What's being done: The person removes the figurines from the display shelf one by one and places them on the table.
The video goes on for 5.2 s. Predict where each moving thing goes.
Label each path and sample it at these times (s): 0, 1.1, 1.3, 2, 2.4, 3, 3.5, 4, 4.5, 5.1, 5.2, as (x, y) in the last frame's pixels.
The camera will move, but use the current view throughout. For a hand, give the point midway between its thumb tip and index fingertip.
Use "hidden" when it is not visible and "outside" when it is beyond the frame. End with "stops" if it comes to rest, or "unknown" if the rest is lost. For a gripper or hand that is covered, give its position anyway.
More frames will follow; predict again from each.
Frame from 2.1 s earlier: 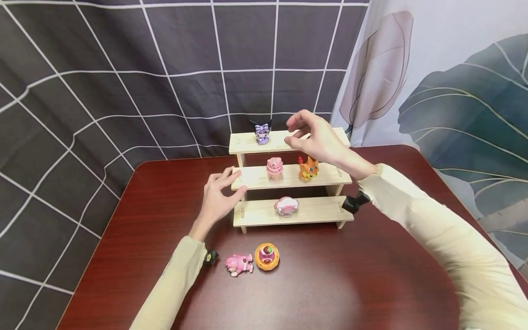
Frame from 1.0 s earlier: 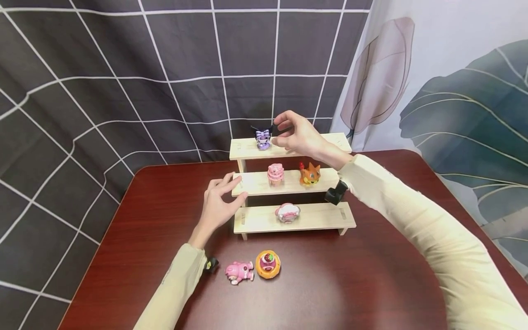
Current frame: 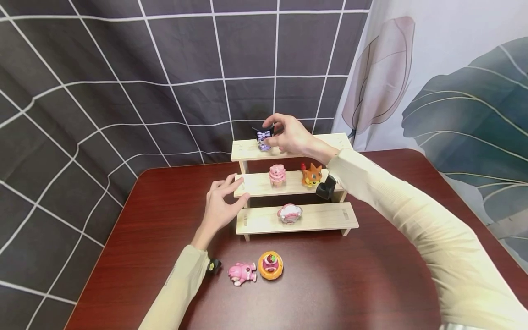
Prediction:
black and purple Kuromi figurine: (264, 138) (264, 139) (264, 139) (269, 138) (274, 139) (280, 145) (285, 154) (290, 164) (295, 179) (301, 200) (302, 206)
right hand: (267, 135) (268, 136) (270, 137) (276, 136) (281, 137) (289, 143) (294, 152) (300, 163) (305, 179) (310, 202) (311, 206)

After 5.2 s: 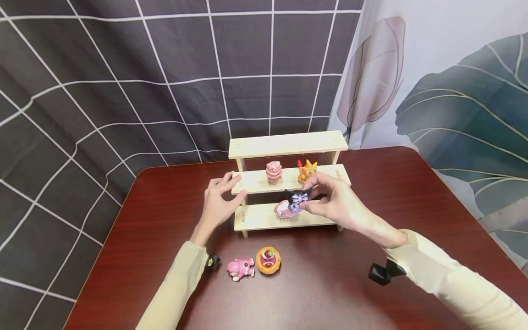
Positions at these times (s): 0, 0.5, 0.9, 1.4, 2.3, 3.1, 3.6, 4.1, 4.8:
black and purple Kuromi figurine: (298, 201) (300, 219) (301, 225) (297, 240) (294, 251) (291, 256) stops
right hand: (306, 201) (308, 220) (309, 228) (305, 242) (301, 254) (298, 259) stops

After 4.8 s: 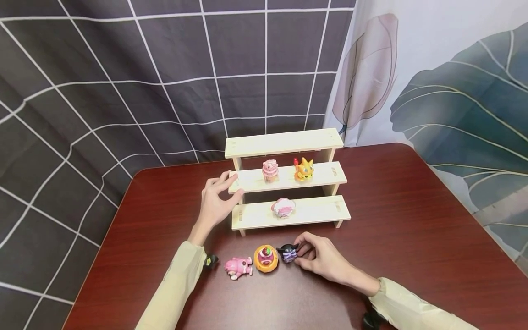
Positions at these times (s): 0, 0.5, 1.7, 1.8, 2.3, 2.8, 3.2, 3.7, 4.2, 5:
orange figurine with red-tipped tail: (304, 170) (304, 170) (304, 170) (304, 170) (304, 170) (304, 170) (304, 169) (304, 170) (307, 176) (313, 190)
right hand: (298, 257) (302, 255) (329, 171) (325, 170) (313, 169) (311, 171) (310, 170) (311, 171) (314, 178) (321, 193)

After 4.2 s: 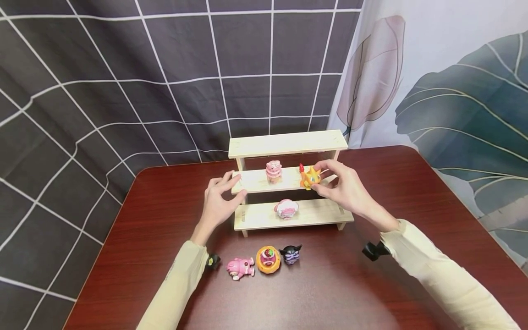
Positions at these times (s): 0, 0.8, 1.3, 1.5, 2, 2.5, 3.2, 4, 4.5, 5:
orange figurine with red-tipped tail: (310, 178) (316, 192) (319, 200) (320, 204) (321, 214) (323, 224) (322, 235) (320, 245) (319, 250) (315, 251)
right hand: (318, 179) (324, 195) (327, 203) (328, 206) (330, 217) (331, 227) (330, 239) (329, 250) (326, 256) (323, 256)

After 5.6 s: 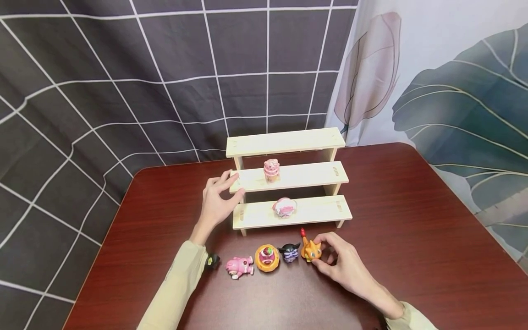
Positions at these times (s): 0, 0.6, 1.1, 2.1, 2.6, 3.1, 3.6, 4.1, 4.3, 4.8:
right hand: (318, 256) (318, 255) (326, 244) (306, 192) (293, 176) (283, 169) (276, 168) stops

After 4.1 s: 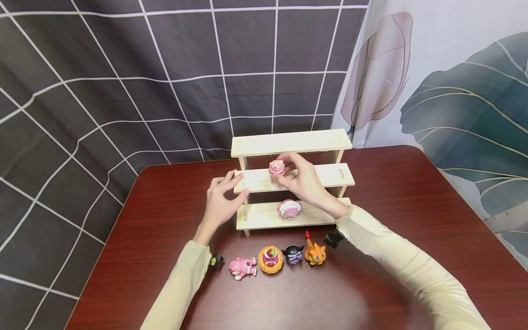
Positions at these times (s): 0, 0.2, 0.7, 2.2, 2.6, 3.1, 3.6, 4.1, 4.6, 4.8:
pink cupcake figurine: (276, 170) (276, 169) (279, 171) (306, 189) (313, 197) (323, 206) (331, 216) (336, 223) (336, 231) (337, 234)
right hand: (279, 169) (279, 169) (281, 170) (309, 191) (317, 199) (326, 208) (335, 217) (341, 225) (341, 233) (341, 236)

